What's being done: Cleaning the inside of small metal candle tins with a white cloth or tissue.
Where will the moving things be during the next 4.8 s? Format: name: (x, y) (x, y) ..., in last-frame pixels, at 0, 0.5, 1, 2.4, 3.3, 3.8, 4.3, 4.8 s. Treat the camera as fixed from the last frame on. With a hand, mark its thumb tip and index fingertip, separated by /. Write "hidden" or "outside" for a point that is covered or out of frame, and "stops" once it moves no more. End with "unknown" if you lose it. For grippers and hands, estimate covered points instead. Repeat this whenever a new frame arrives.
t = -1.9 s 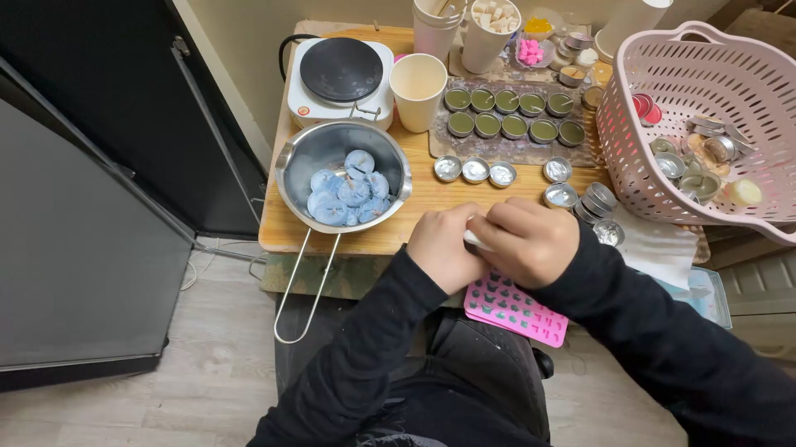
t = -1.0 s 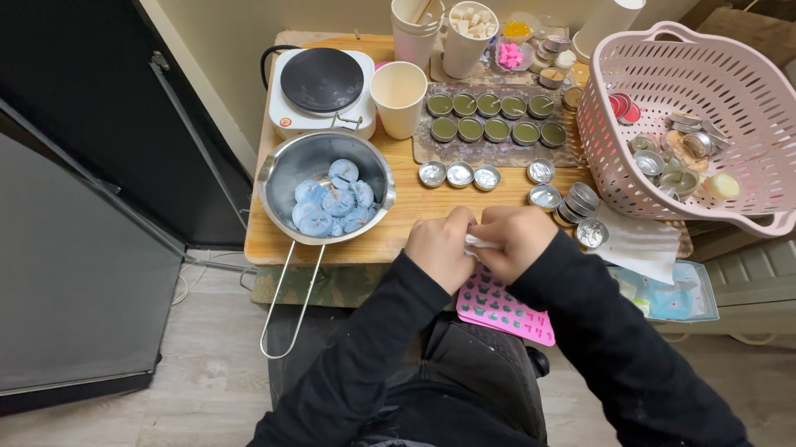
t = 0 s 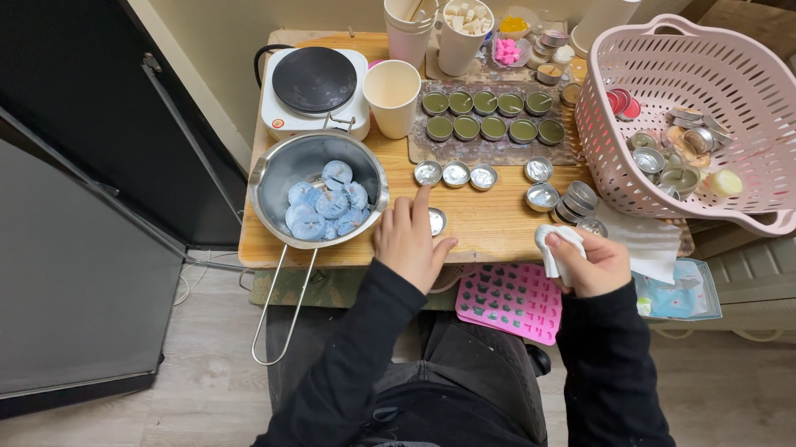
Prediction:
white tissue: (557, 245) (567, 256) (585, 264) (538, 229) (483, 232) (481, 228) (502, 216) (471, 220)
small metal candle tin: (433, 222) (434, 195) stops
small metal candle tin: (541, 196) (541, 196) (541, 196) (484, 220) (477, 231) (474, 227) (471, 221) (466, 224)
left hand: (453, 242)/(425, 186) (456, 251)/(443, 226) (517, 227)/(501, 197) (495, 244)/(500, 213) (499, 256)/(498, 227) (496, 245)/(487, 222) (492, 234)/(484, 204) (480, 230)/(483, 207)
right hand: (552, 240)/(545, 232) (563, 250)/(556, 242) (580, 257)/(573, 245) (537, 224)/(528, 214) (497, 243)/(486, 233) (487, 235)/(478, 226) (494, 224)/(493, 204) (469, 225)/(467, 217)

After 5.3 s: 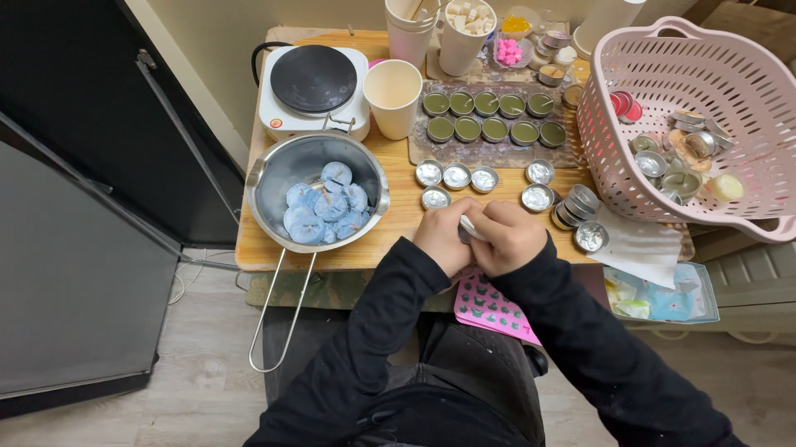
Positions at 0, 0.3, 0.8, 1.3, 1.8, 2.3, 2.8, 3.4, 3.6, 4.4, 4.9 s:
white tissue: (470, 227) (481, 230) (474, 226) (496, 227) (466, 218) (478, 222) (476, 229) (489, 244) (492, 243) (549, 240) (546, 245)
small metal candle tin: (465, 232) (472, 230) (470, 232) (465, 223) (455, 224) (463, 227) (470, 234) (478, 233) (475, 232) (463, 229) (465, 213)
left hand: (483, 235)/(483, 214) (483, 238)/(483, 214) (482, 236)/(482, 215) (483, 233)/(479, 212) (477, 236)/(478, 210) (476, 235)/(479, 213) (486, 244)/(481, 216) (481, 241)/(483, 221) (482, 244)/(484, 220) (473, 243)/(455, 206) (477, 275)/(471, 255)
right hand: (475, 231)/(465, 214) (486, 233)/(482, 228) (480, 230)/(469, 212) (476, 230)/(486, 214) (464, 218)/(466, 210) (472, 223)/(482, 218) (483, 239)/(482, 234) (480, 243)/(472, 242) (488, 231)/(477, 240) (556, 232)/(543, 234) (552, 239)/(540, 237)

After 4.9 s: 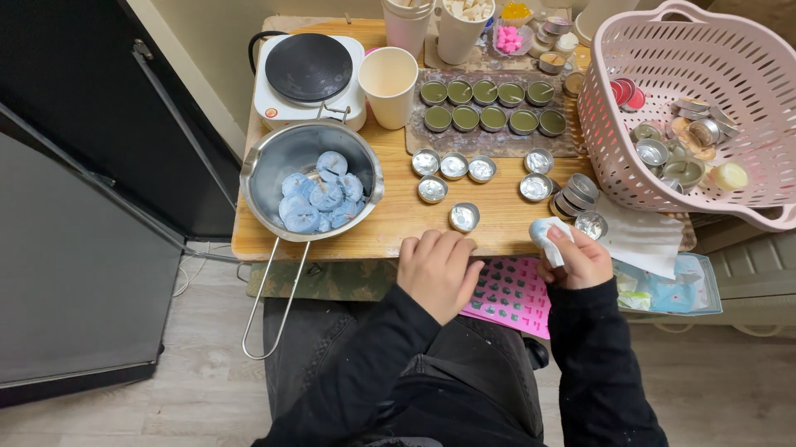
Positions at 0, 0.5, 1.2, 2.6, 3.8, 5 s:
white tissue: (550, 237) (556, 245) (585, 249) (545, 223) (478, 246) (475, 244)
small metal candle tin: (535, 187) (535, 187) (536, 188) (490, 205) (479, 252) (475, 251)
left hand: (479, 267)/(474, 247) (490, 256)/(476, 226) (536, 203)/(515, 180) (497, 227)/(497, 182) (488, 254)/(489, 232) (485, 271)/(489, 237)
right hand: (556, 231)/(543, 229) (561, 238)/(547, 235) (598, 241)/(575, 230) (547, 221)/(533, 215) (486, 252)/(466, 235) (504, 240)/(470, 230)

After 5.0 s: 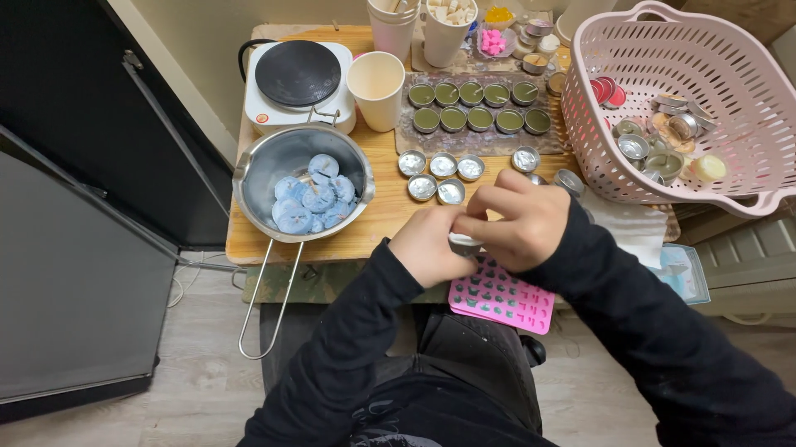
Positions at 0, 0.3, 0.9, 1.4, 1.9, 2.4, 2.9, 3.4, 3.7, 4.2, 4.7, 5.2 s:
white tissue: (463, 238) (426, 208) (316, 127) (321, 110) (306, 133) (321, 137) (321, 116) (275, 140) (289, 158) (300, 137) (314, 137) (332, 138)
small metal candle tin: (464, 246) (428, 213) (342, 160) (276, 118) (252, 134) (248, 143) (255, 151) (272, 153) (275, 163) (271, 135) (273, 137) (240, 144)
left hand: (475, 265)/(478, 232) (435, 210)/(433, 189) (283, 139)/(270, 118) (275, 131)/(266, 105) (295, 155)/(254, 121) (289, 161)/(251, 128) (284, 175)/(270, 132) (295, 172)/(286, 114) (298, 177)/(291, 137) (321, 184)/(264, 111) (318, 187)/(267, 114) (270, 162)/(229, 119)
right hand: (491, 234)/(457, 225) (453, 201)/(425, 195) (305, 147)/(308, 137) (316, 131)/(318, 127) (316, 137)/(298, 126) (332, 139)/(319, 134) (318, 122)/(311, 104) (278, 148)/(261, 130) (286, 163)/(256, 150) (291, 155)/(299, 145) (307, 146)/(310, 142) (336, 147)/(320, 134)

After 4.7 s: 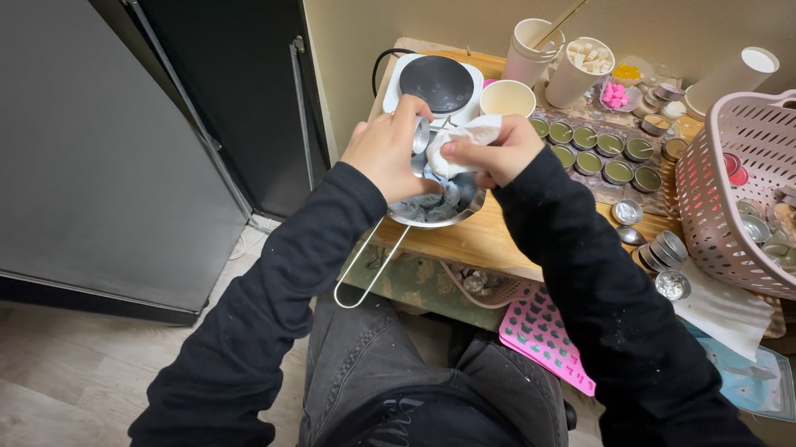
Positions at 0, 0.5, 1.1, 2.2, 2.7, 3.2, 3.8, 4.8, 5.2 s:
white tissue: (458, 145) (466, 151) (576, 183) (692, 314) (696, 323) (720, 343) (723, 342) (679, 303) (635, 295)
small metal candle tin: (420, 135) (401, 133) (534, 294) (566, 262) (576, 249) hidden hidden hidden (583, 240)
small metal candle tin: (626, 211) (626, 211) (626, 211) (626, 211) (626, 211) (630, 217) (634, 223) (667, 265) (598, 271)
left hand: (440, 189)/(424, 115) (417, 155)/(403, 110) (559, 344)/(552, 267) (569, 281)/(567, 242) (586, 273)/(585, 233) (618, 242)/(652, 217) (633, 241)/(626, 208) (666, 288)/(671, 250) (609, 298)/(620, 269)
right hand: (450, 151)/(451, 148) (466, 160)/(457, 144) (564, 191)/(563, 176) (690, 309)/(694, 298) (686, 319)/(697, 303) (694, 335)/(704, 335) (746, 341)/(695, 319) (696, 300)/(677, 291) (643, 290)/(623, 281)

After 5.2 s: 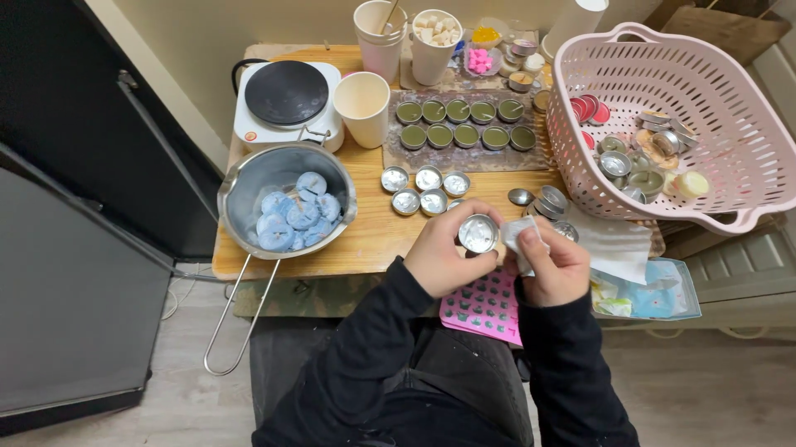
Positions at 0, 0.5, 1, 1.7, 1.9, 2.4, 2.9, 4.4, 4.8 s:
white tissue: (522, 241) (465, 248) (448, 253) (438, 232) (442, 246) (447, 237) (428, 246) (422, 243) (435, 244)
small metal candle tin: (478, 233) (446, 239) (439, 234) (427, 229) (426, 229) (424, 231) (425, 227) (418, 232) (419, 233)
left hand: (494, 255)/(497, 224) (471, 254)/(462, 226) (460, 247)/(449, 228) (448, 241)/(440, 216) (456, 251)/(442, 224) (449, 242)/(438, 217) (434, 238)/(431, 216) (434, 247)/(428, 228) (432, 242)/(427, 226)
right hand: (527, 235)/(511, 231) (475, 278)/(452, 241) (466, 281)/(433, 253) (464, 259)/(425, 221) (465, 270)/(425, 246) (472, 265)/(434, 229) (437, 271)/(421, 238) (448, 277)/(417, 242) (465, 282)/(426, 239)

